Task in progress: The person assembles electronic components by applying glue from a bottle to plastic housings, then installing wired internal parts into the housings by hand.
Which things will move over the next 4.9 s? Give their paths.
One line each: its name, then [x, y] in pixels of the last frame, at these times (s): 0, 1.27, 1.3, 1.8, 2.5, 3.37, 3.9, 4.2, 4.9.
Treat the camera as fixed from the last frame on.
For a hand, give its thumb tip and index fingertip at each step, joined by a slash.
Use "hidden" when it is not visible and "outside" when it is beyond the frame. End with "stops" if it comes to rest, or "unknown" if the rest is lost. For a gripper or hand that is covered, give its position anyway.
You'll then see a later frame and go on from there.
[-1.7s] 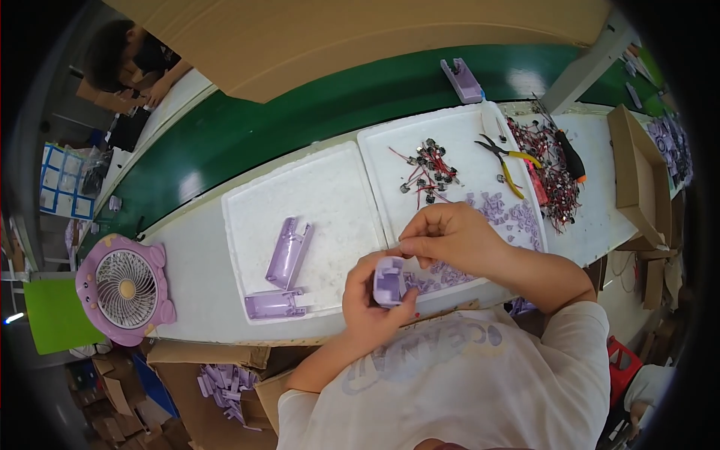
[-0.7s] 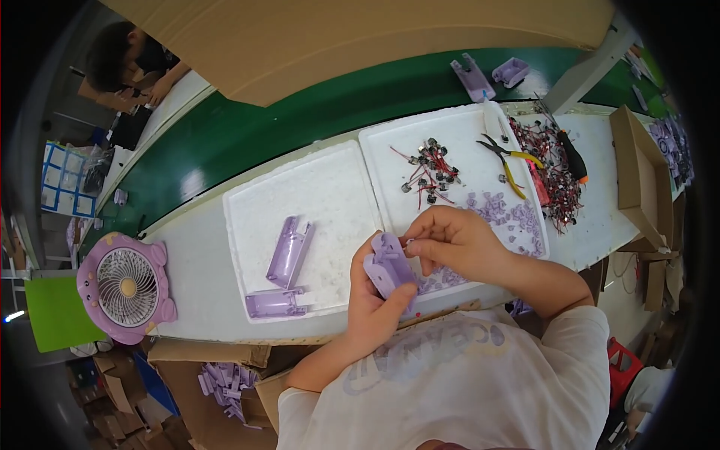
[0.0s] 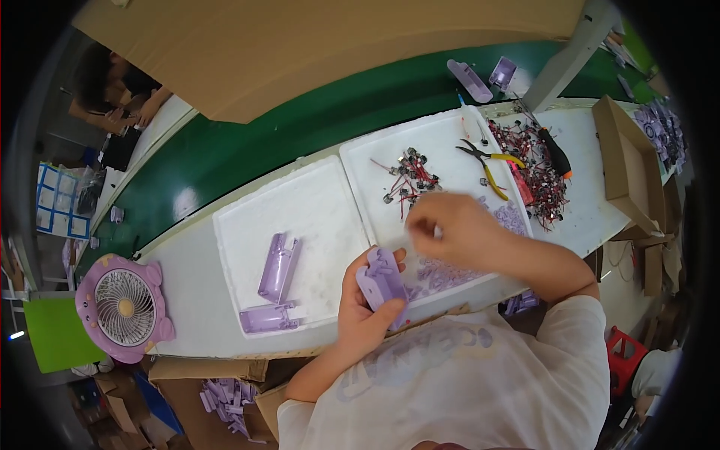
purple plastic housing: [384, 287] [387, 305] [390, 308] [376, 303] [377, 298] [412, 268] [514, 253] [566, 299] hidden
purple plastic housing: [470, 81] [362, 166] [354, 178] [342, 214] [342, 214] [342, 214] [342, 214] [343, 212] [373, 273]
left hand: [399, 298]/[373, 250] [376, 296]/[382, 257] [379, 300]/[388, 260] [362, 298]/[362, 261] [391, 323]/[363, 268] [418, 284]/[429, 254] [389, 271]/[364, 211] [353, 243]/[350, 194] [398, 282]/[365, 240]
right hand: [422, 221]/[420, 215] [390, 217]/[387, 209] [382, 225]/[380, 218] [404, 260]/[403, 251] [394, 290]/[393, 284] [444, 253]/[425, 235] [536, 239]/[531, 228] [568, 285]/[566, 280] [443, 239]/[448, 230]

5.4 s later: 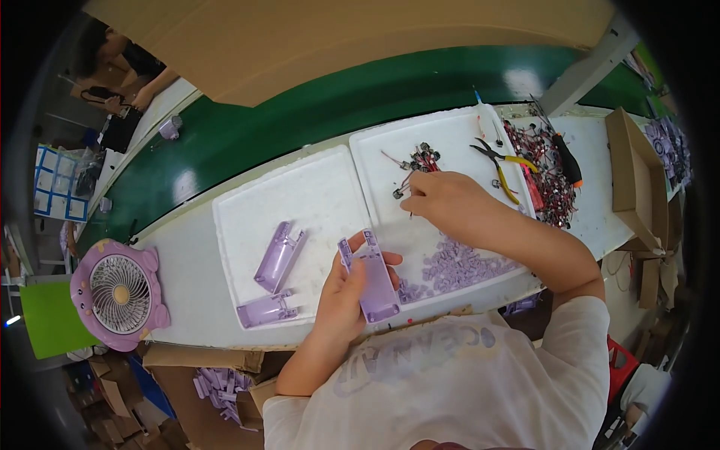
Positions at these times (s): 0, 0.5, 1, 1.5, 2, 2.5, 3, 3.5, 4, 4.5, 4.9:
purple plastic housing: [372, 279] [371, 284] [368, 267] [372, 266] [373, 271] [376, 283] [381, 290] [385, 308] [388, 316] [388, 317] [386, 307]
yellow-handled pliers: [499, 163] [499, 163] [499, 163] [499, 163] [499, 163] [498, 159] [477, 219] [446, 270] [434, 279] [431, 278] [421, 271]
small red-wired component: hidden hidden [407, 218] [411, 235] [432, 231] [438, 218] stops
left hand: [361, 264]/[365, 234] [320, 262]/[379, 240] [400, 270]/[373, 233] [399, 264]/[375, 232] [389, 263]/[378, 229] [333, 257]/[382, 235] [373, 314]/[376, 244] [394, 349]/[369, 264] [409, 349]/[379, 276] [412, 342]/[374, 272] [409, 332]/[366, 262]
right hand: [426, 210]/[425, 206] [424, 217]/[422, 213] [417, 211]/[419, 210] [415, 247]/[411, 235] [426, 248]/[423, 231] [505, 174]/[511, 167] [472, 233]/[479, 228] [464, 280]/[466, 275] [461, 285]/[463, 276] [470, 290]/[474, 275] [462, 278]/[468, 268]

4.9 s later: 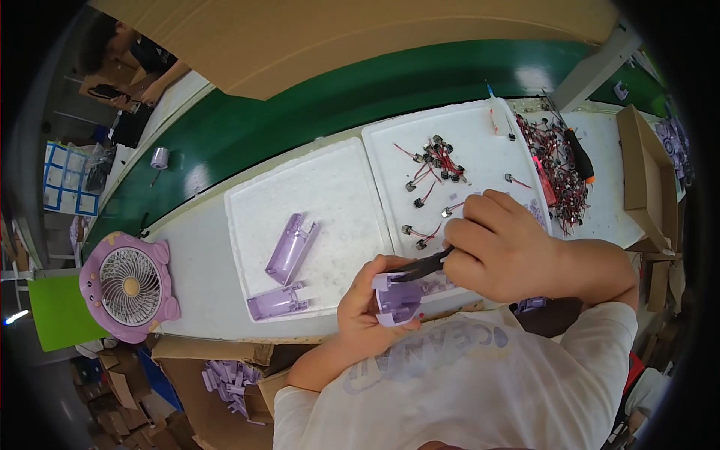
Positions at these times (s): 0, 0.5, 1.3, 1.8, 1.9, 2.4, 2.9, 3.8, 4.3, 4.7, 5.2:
purple plastic housing: [397, 299] [395, 305] [406, 320] [385, 266] [383, 261] [375, 250] [379, 271] [371, 281] [384, 291] [391, 295] [396, 290]
yellow-handled pliers: [433, 263] [427, 263] [433, 276] [396, 231] [395, 226] [380, 215] [396, 233] [386, 244] [395, 252] [413, 247] [400, 249]
left hand: [420, 326]/[378, 253] [424, 320]/[383, 259] [435, 326]/[389, 309] [409, 283]/[344, 236] [407, 278]/[341, 231] [393, 266]/[333, 222] [403, 297]/[328, 243] [409, 296]/[327, 260] [414, 315]/[333, 267] [421, 325]/[344, 272] [426, 322]/[347, 261]
right hand: [474, 272]/[480, 261] [459, 250]/[475, 251] [446, 242]/[471, 250] [422, 223]/[423, 208] [418, 218]/[420, 206] [410, 209]/[413, 197] [436, 223]/[395, 181] [421, 237]/[410, 213] [424, 236]/[408, 204] [421, 215]/[412, 182] [418, 222]/[406, 187]

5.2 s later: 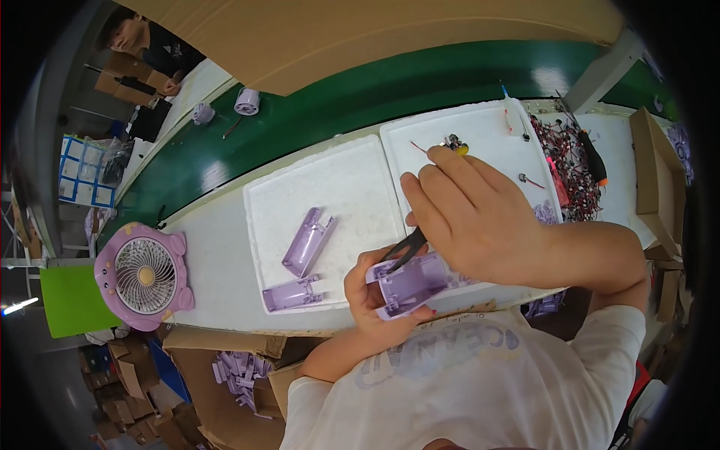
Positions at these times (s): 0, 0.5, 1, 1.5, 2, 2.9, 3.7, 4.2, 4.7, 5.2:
purple plastic housing: [409, 283] [408, 280] [408, 276] [403, 276] [376, 284] [395, 265] [384, 266] [383, 272] [391, 284] [410, 280]
yellow-handled pliers: [414, 242] [412, 243] [405, 238] [425, 208] [464, 147] [474, 147] stops
small red-wired component: [427, 227] [427, 227] [427, 227] [427, 227] [427, 227] [427, 227] [418, 227] [410, 238] [418, 256] [406, 251]
left hand: [437, 317]/[362, 253] [434, 312]/[360, 253] [428, 302]/[358, 248] [383, 294]/[366, 221] [326, 262]/[403, 226] [355, 242]/[414, 223] [351, 241]/[396, 223] [348, 247]/[399, 226] [351, 263]/[410, 236] [378, 255]/[422, 253]
right hand: [432, 217]/[421, 183] [432, 215]/[428, 191] [433, 217]/[428, 201] [464, 207]/[454, 189] [475, 158]/[490, 144] [457, 228]/[449, 219] [423, 228]/[427, 222] [428, 242]/[415, 234] [445, 269]/[428, 254] [429, 258]/[429, 254]

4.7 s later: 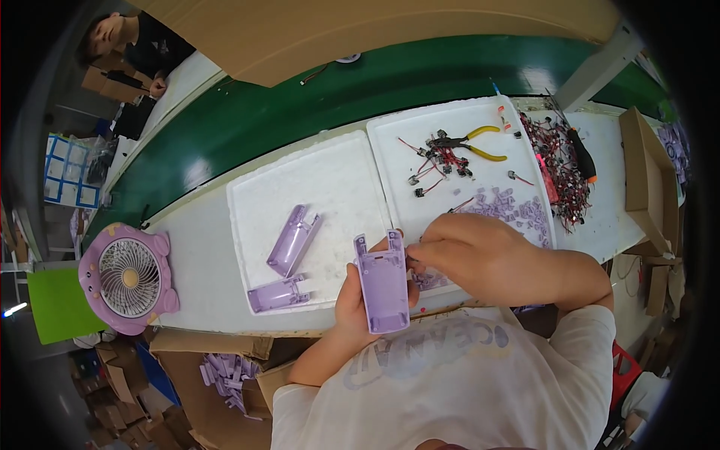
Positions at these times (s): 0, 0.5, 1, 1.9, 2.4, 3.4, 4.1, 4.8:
purple plastic housing: [382, 283] [402, 278] [404, 271] [395, 253] [397, 77] [527, 62] stops
purple plastic housing: [292, 241] [292, 241] [292, 241] [292, 241] [303, 233] [382, 259] [394, 262] [417, 276]
small red-wired component: [409, 254] [396, 249] [396, 243] hidden hidden hidden hidden hidden
left hand: [338, 262]/[398, 234] [366, 253]/[411, 250] [377, 250]/[403, 225] [376, 232]/[407, 220] [310, 252]/[283, 225] [342, 240]/[388, 225] [377, 259]/[387, 231] [407, 270]/[416, 234]
right hand: [436, 267]/[419, 252] [419, 255]/[420, 252] [414, 252]/[418, 251] [416, 307]/[414, 289] [405, 94]/[406, 88] [452, 221]/[449, 218] [472, 223]/[474, 218] [453, 251]/[455, 247]

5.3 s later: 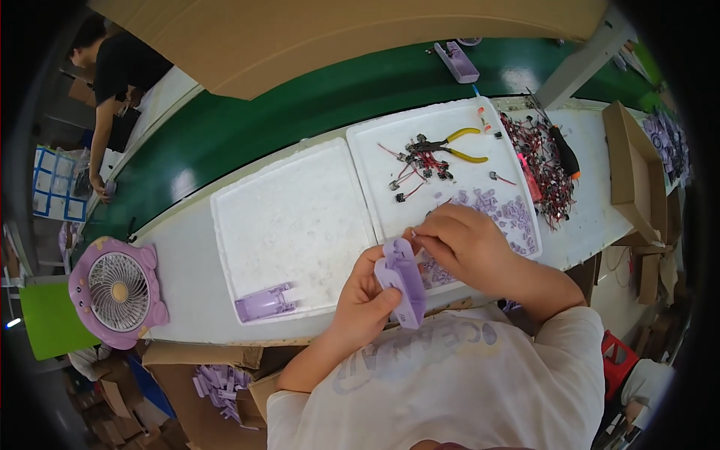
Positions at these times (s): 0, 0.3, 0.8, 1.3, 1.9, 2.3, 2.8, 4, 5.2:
purple plastic housing: [402, 282] [395, 275] [399, 279] [398, 272] [402, 271] [423, 268] [569, 291] hidden hidden
purple plastic housing: [264, 303] [264, 303] [264, 303] [264, 303] [264, 303] [264, 303] [273, 300] [315, 330] [342, 305]
small purple plastic clip: [412, 234] [399, 268] [390, 271] [393, 252] [404, 247] [335, 239] [335, 239] hidden [351, 262]
left hand: [391, 287]/[399, 242] [408, 300]/[384, 248] [418, 307]/[386, 260] [406, 295]/[380, 246] [407, 297]/[384, 247] [419, 290]/[406, 237] [289, 318]/[270, 282] [267, 271]/[330, 253] [351, 329]/[327, 278]
right hand: [426, 242]/[425, 233] [413, 272]/[416, 261] [406, 275]/[412, 266] [410, 259]/[412, 250] [411, 260]/[417, 245] [437, 262]/[427, 239] [579, 279]/[582, 277] [343, 253]/[340, 252] [367, 268]/[366, 258]

